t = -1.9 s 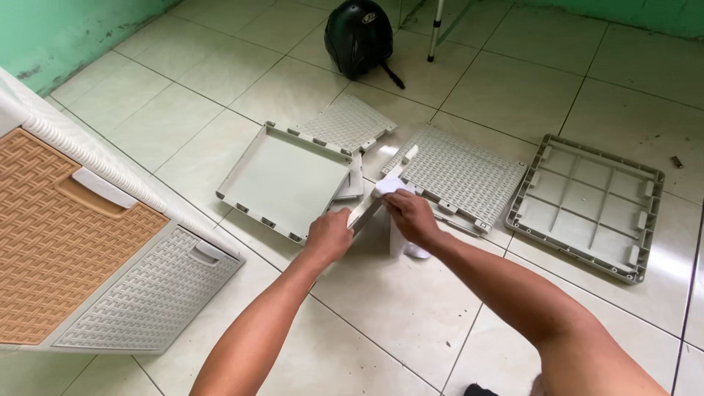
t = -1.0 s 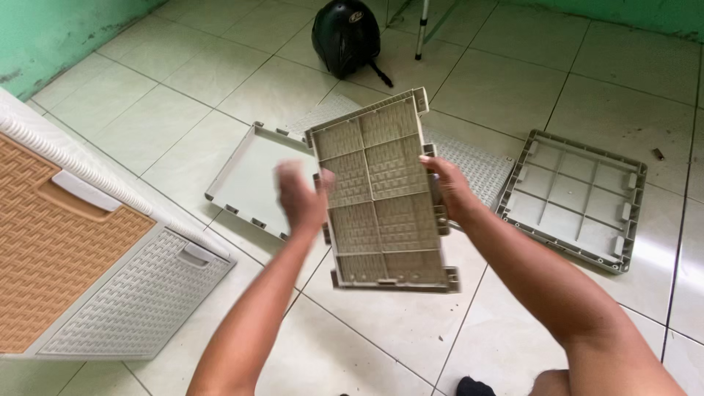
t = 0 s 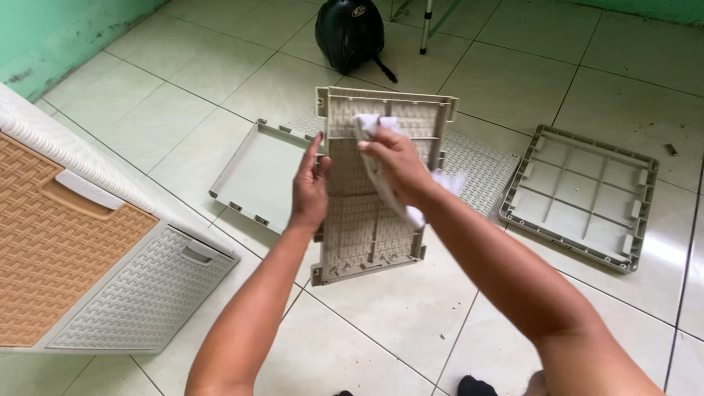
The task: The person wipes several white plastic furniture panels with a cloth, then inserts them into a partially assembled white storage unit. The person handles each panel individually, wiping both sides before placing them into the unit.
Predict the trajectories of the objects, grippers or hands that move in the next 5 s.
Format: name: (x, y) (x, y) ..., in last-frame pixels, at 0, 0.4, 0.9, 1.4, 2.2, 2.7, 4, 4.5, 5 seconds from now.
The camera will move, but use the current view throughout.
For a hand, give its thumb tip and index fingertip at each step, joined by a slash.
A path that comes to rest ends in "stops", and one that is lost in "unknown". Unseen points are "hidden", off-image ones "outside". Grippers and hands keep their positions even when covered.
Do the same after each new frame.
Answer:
white woven-pattern side panel: (376, 187) (395, 190) (398, 186) (401, 180) (389, 138) (377, 113) (333, 118) (322, 165) (348, 206)
white cleaning cloth: (394, 181) (397, 204) (396, 199) (394, 211) (392, 206) (386, 213) (374, 268) (402, 240) (403, 246)
left hand: (330, 161)/(321, 135) (346, 170)/(344, 139) (353, 162)/(351, 134) (359, 159)/(360, 134) (322, 127)/(320, 102) (303, 120)/(298, 95) (268, 131)/(257, 111) (297, 136)/(270, 108) (331, 183)/(342, 155)
right hand: (364, 142)/(358, 140) (368, 135)/(363, 138) (372, 145)/(366, 152) (381, 153)/(371, 157) (354, 192)/(344, 183) (349, 191)/(340, 197) (368, 244)/(368, 245) (436, 177)/(428, 180) (403, 199)/(402, 202)

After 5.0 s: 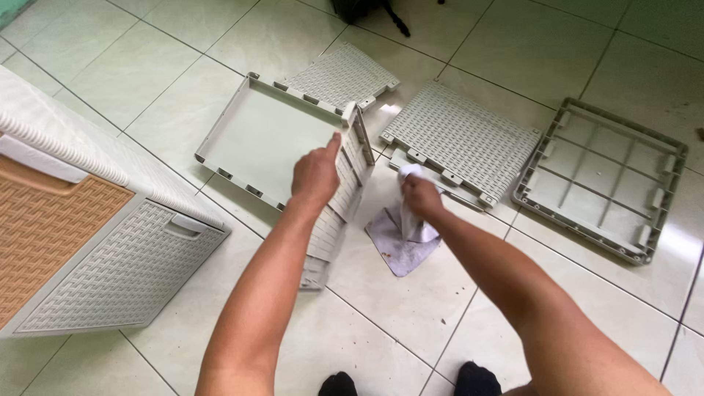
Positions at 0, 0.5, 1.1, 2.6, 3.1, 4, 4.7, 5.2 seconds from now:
white woven-pattern side panel: (343, 192) (348, 192) (353, 185) (356, 178) (327, 182) (300, 168) (330, 64) outside
white cleaning cloth: (403, 233) (402, 236) (401, 239) (386, 249) (393, 237) (444, 189) (415, 186) (415, 186)
left hand: (324, 166)/(337, 133) (342, 171)/(355, 139) (348, 181)/(363, 142) (349, 167)/(357, 137) (303, 137)/(294, 92) (265, 167)/(228, 131) (190, 151)/(167, 134) outside
right hand: (405, 182)/(403, 185) (380, 188)/(378, 189) (377, 186)/(377, 186) (351, 271)/(338, 264) (375, 274)/(357, 260) (460, 146)/(503, 116) (459, 97)/(460, 73) outside

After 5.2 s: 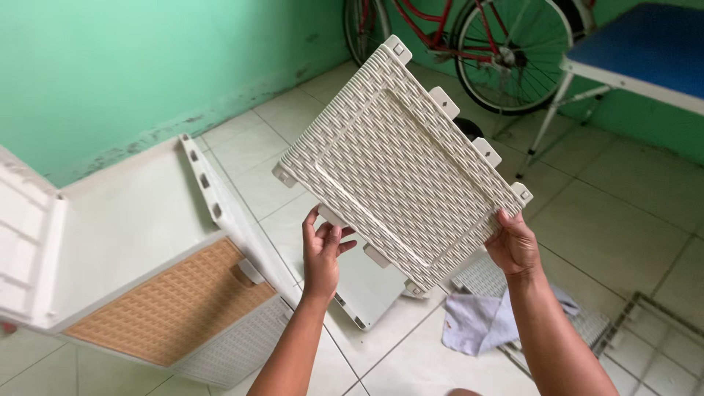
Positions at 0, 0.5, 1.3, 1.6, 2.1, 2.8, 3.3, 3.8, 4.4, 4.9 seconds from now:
white woven-pattern side panel: (400, 171) (325, 122) (257, 82) (246, 75) (224, 78) (216, 82) (211, 71) (208, 63) (182, 71) (195, 75)
left hand: (336, 224)/(325, 205) (288, 173)/(259, 156) (205, 101)/(171, 88) (189, 100)/(154, 85) (170, 96)/(117, 80) (192, 118)/(133, 98) (139, 133)/(84, 128) (142, 123)/(74, 115) (174, 106)/(132, 94) (165, 54)/(158, 50)
right hand: (503, 212)/(500, 188) (424, 157)/(418, 141) (346, 133)/(337, 129) (341, 129)/(333, 125) (325, 127)/(315, 125) (307, 119)/(291, 128) (319, 91)/(310, 90) (319, 90)/(311, 95) (301, 107)/(315, 110) (260, 155)/(255, 128)

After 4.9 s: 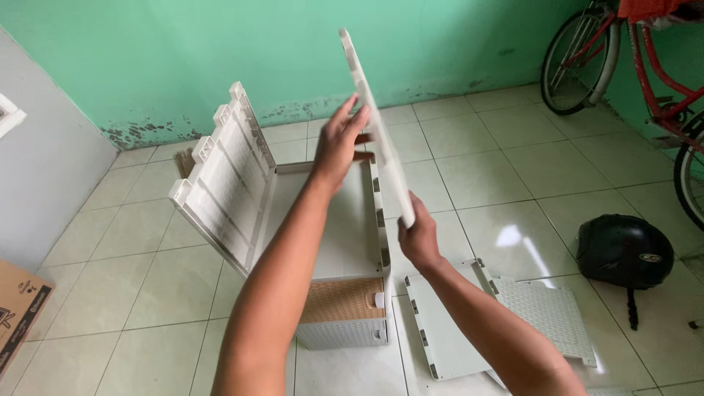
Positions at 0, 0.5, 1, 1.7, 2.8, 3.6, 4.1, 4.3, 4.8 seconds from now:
white woven-pattern side panel: (377, 132) (416, 140) (395, 141) (393, 145) (380, 156) (381, 162) (381, 172) (378, 163) (396, 210)
left hand: (363, 119)/(357, 103) (374, 218)/(373, 199) (388, 207)/(390, 191) (379, 211)/(387, 193) (399, 254)/(379, 215) (394, 246)/(389, 224) (395, 248)/(387, 224) (399, 247)/(375, 224) (470, 285)/(467, 261)
right hand: (399, 213)/(406, 188) (421, 211)/(426, 197) (391, 211)/(399, 199) (381, 219)/(394, 207) (394, 144)/(388, 115) (369, 77)/(363, 63) (372, 95)/(371, 77) (435, 159)/(441, 143) (574, 315)/(583, 310)

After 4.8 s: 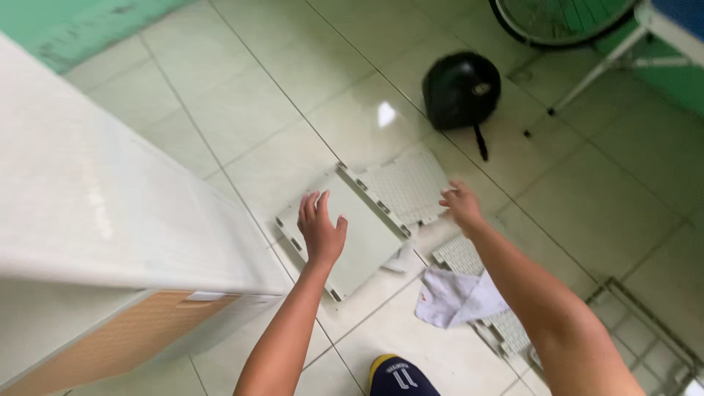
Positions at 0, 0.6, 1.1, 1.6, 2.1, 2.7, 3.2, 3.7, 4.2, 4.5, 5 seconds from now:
white cleaning cloth: (460, 298) (460, 298) (460, 298) (460, 298) (460, 298) (484, 284) (469, 279) (440, 226) (307, 183) (295, 308) (221, 244)
white plastic shelf tray: (347, 231) (341, 215) (358, 195) (365, 206) (383, 213) outside stops
smooth white plastic panel: (401, 260) (401, 260) (393, 233) (460, 245) (463, 212) (389, 231) (378, 240) (343, 225) (309, 246) (291, 222) (278, 210)
left hand: (340, 219)/(326, 195) (335, 272)/(310, 274) (335, 239)/(331, 243) (345, 250)/(331, 250) (371, 236)/(363, 236) (354, 232)/(355, 225) (355, 237)/(356, 232) (312, 226)/(305, 222) (247, 244)/(246, 161) (217, 229)/(207, 140) (201, 217)/(176, 117)
right hand: (444, 192)/(450, 181) (428, 265)/(430, 258) (412, 245)/(412, 251) (516, 253)/(509, 257) (513, 258)/(507, 258) (494, 279)/(517, 284) (505, 268)/(501, 258) (470, 194)/(460, 187) (313, 138)/(349, 113) (224, 183)/(214, 139) (260, 54)/(275, 59)

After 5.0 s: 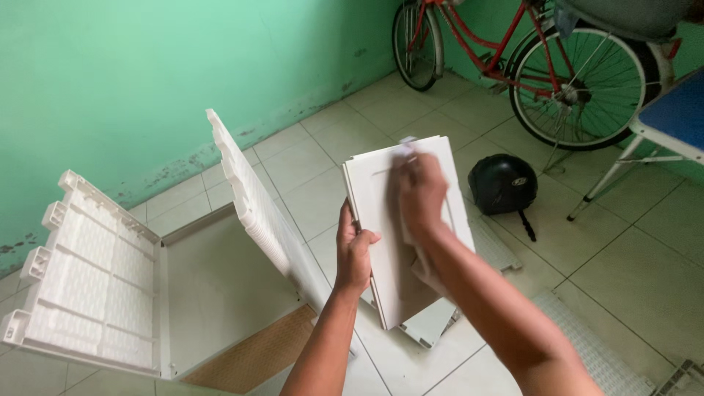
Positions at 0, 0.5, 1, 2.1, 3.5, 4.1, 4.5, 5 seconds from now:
white cleaning cloth: (416, 220) (401, 231) (418, 231) (411, 208) (428, 206) (426, 216) (432, 207) (429, 236)
smooth white plastic panel: (407, 231) (408, 222) (397, 212) (371, 148) (384, 167) (377, 169) (382, 163) (366, 166)
left hand: (371, 233)/(361, 188) (374, 232)/(370, 191) (367, 226)/(358, 190) (320, 163)/(320, 165) (357, 179)/(348, 178) (356, 195)/(346, 191) (353, 187)/(342, 183) (319, 184)/(313, 184)
right hand: (402, 162)/(408, 164) (379, 166)/(375, 157) (396, 165)/(399, 168) (405, 210)/(403, 223) (395, 120)/(400, 116) (427, 141)/(431, 146) (374, 193)/(377, 182) (459, 187)/(457, 186)

